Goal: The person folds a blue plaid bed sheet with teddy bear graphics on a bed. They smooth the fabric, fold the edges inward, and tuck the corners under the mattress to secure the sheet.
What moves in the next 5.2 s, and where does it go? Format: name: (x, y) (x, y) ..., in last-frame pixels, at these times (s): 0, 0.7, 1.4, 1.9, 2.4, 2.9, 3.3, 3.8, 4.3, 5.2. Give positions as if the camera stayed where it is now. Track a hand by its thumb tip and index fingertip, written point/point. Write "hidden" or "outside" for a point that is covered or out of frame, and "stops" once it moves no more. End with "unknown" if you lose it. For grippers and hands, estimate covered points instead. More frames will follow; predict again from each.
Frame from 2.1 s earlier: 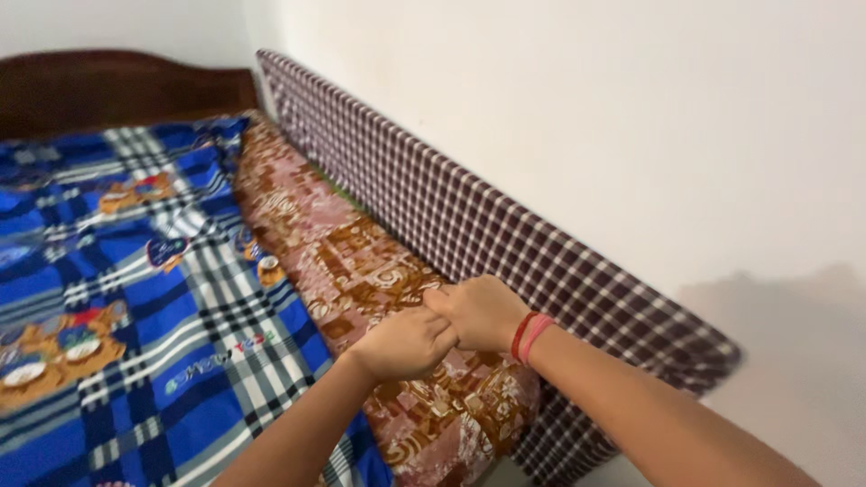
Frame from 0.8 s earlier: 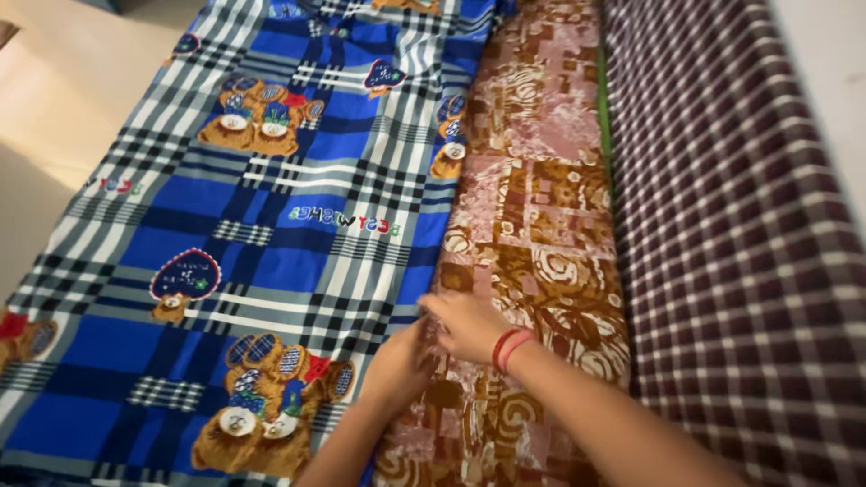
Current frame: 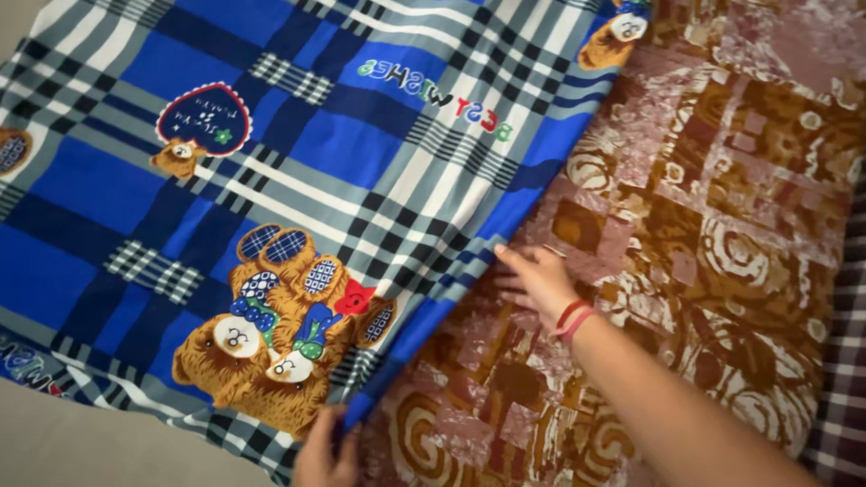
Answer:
blue plaid teddy bear bed sheet: (257, 176) (180, 190) (165, 160) (248, 206) (367, 294) (438, 296) (471, 317) (485, 423) outside outside
left hand: (358, 428)/(346, 413) (165, 288)/(127, 268) (338, 364)/(332, 349) (373, 424)/(360, 380) outside/(507, 472) outside/(529, 438) outside/(538, 471) outside outside outside
right hand: (503, 251)/(506, 257) (425, 206)/(431, 210) (411, 225)/(389, 235) (484, 284)/(466, 287) (667, 295)/(627, 287) (702, 371)/(675, 371) (699, 407)/(661, 394) outside/(652, 485) outside/(697, 479) outside

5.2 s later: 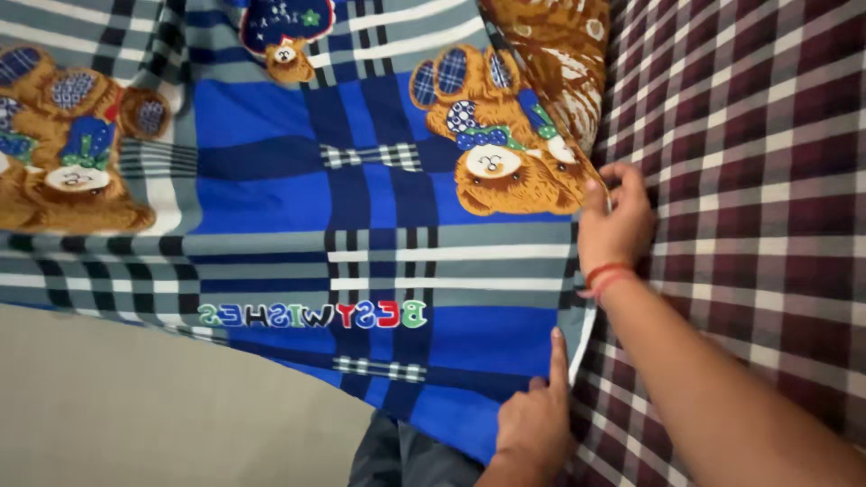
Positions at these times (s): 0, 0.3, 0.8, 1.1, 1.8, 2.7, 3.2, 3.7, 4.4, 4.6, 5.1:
blue plaid teddy bear bed sheet: (298, 183) (307, 183) (300, 178) (283, 166) (288, 154) (77, 111) outside outside outside outside outside
left hand: (559, 427)/(546, 334) (557, 424)/(554, 346) (579, 450)/(568, 366) (404, 330)/(405, 342) (388, 302)/(385, 316) (174, 136)/(158, 75) outside outside outside (18, 166)/(61, 122) (86, 196)/(137, 137)
right hand: (593, 191)/(603, 184) (600, 213)/(595, 201) (576, 251)/(581, 245) (566, 213)/(587, 198) (515, 131)/(528, 133) (410, 104)/(423, 105) (173, 100)/(199, 63) (78, 113)/(109, 67) (79, 164)/(131, 163) outside/(35, 160) outside/(39, 248)

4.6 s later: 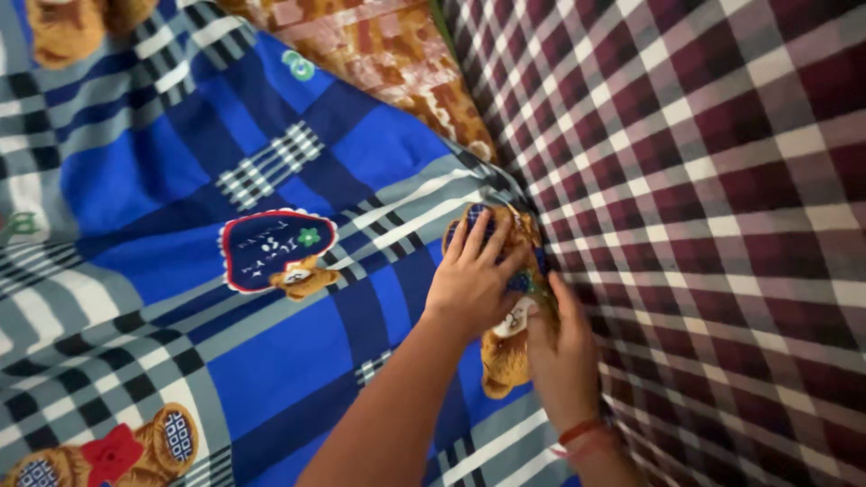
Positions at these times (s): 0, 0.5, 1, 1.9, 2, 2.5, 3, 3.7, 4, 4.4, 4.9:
blue plaid teddy bear bed sheet: (244, 257) (280, 264) (308, 270) (308, 261) (299, 252) (159, 201) (144, 194) (154, 143) (185, 112) (204, 91) (219, 101)
left hand: (522, 298)/(526, 243) (549, 288)/(526, 224) (541, 260)/(525, 232) (536, 218)/(526, 190) (495, 183)/(486, 159) (265, 133)/(226, 85) (298, 160)/(209, 92) (297, 162)/(213, 94) (310, 87)/(236, 22) (413, 109)/(371, 32) (488, 98)/(471, 79)
right hand: (538, 312)/(555, 278) (557, 370)/(567, 344) (585, 407)/(579, 402) (562, 334)/(564, 308) (541, 260)/(539, 238) (333, 74)/(335, 69) (271, 61)/(281, 77) outside outside outside outside

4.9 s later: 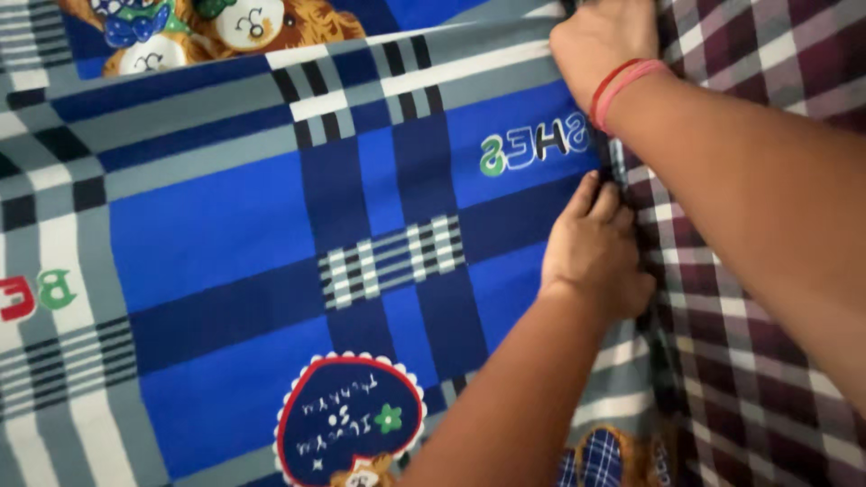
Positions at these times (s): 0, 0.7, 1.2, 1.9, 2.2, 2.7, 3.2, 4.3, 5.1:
blue plaid teddy bear bed sheet: (298, 237) (297, 233) (300, 221) (302, 253) (311, 267) (295, 320) (326, 458) (164, 420) (164, 420)
left hand: (651, 281)/(621, 235) (654, 257)/(636, 219) (666, 262)/(645, 249) (642, 280)/(620, 269) (669, 400)/(676, 349) (663, 462)/(667, 414) outside/(583, 452) (345, 463)/(299, 396) (212, 90)/(189, 47)
right hand: (586, 43)/(586, 49) (557, 37)/(566, 62) (583, 64)/(582, 106) (686, 406)/(683, 366) (628, 425)/(619, 407) outside outside (448, 259)/(472, 302) (489, 230)/(471, 312)

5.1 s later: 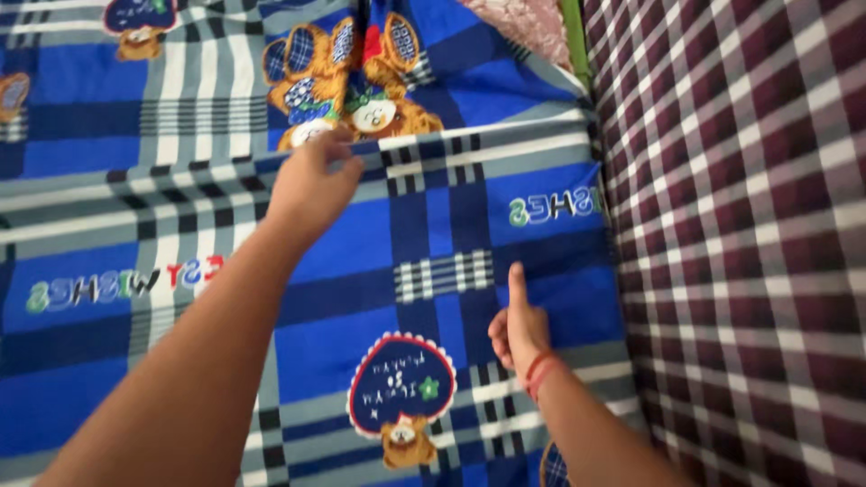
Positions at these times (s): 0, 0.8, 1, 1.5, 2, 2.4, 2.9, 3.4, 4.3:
blue plaid teddy bear bed sheet: (311, 257) (330, 161) (327, 166) (298, 116) (282, 103) (262, 75) (243, 77) stops
left hand: (358, 163)/(346, 137) (380, 123)/(297, 66) (383, 117)/(308, 71) (384, 129)/(307, 79) (386, 134)/(314, 89) (384, 137)/(309, 95) (383, 137)/(310, 100) (380, 129)/(308, 99) (312, 18)/(328, 75)
right hand: (520, 268)/(500, 330) (502, 265)/(483, 324) (416, 80)/(440, 84) (393, 91)/(443, 27) (395, 96)/(445, 35) (393, 99)/(444, 44) outside/(439, 8) outside outside

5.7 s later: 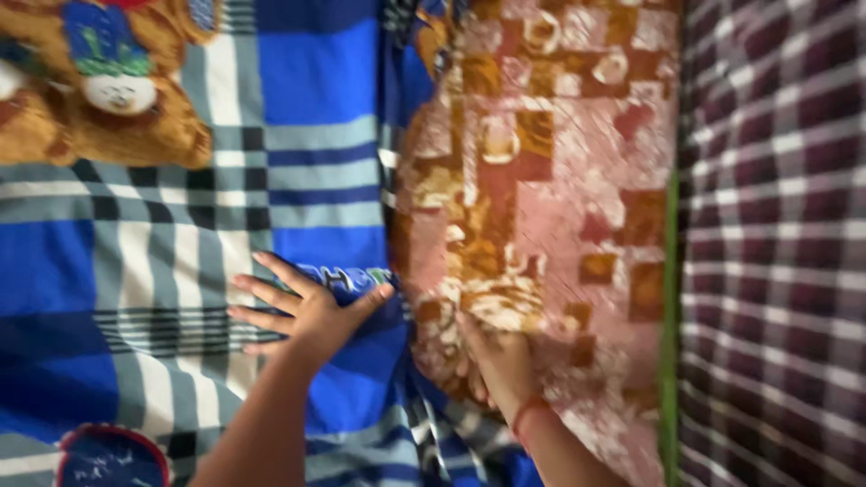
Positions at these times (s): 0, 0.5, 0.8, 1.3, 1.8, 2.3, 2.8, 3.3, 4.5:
blue plaid teddy bear bed sheet: (210, 243) (178, 238) (166, 250) (274, 262) (408, 380) outside outside outside outside
left hand: (392, 285)/(252, 257) (379, 272)/(259, 260) (375, 270)/(262, 262) (365, 261)/(259, 254) (369, 330)/(306, 301) outside outside outside outside
right hand: (465, 317)/(467, 362) (409, 307)/(391, 300) (419, 289)/(401, 301) (552, 228)/(548, 222) (698, 272)/(678, 251) outside/(860, 387) outside outside outside

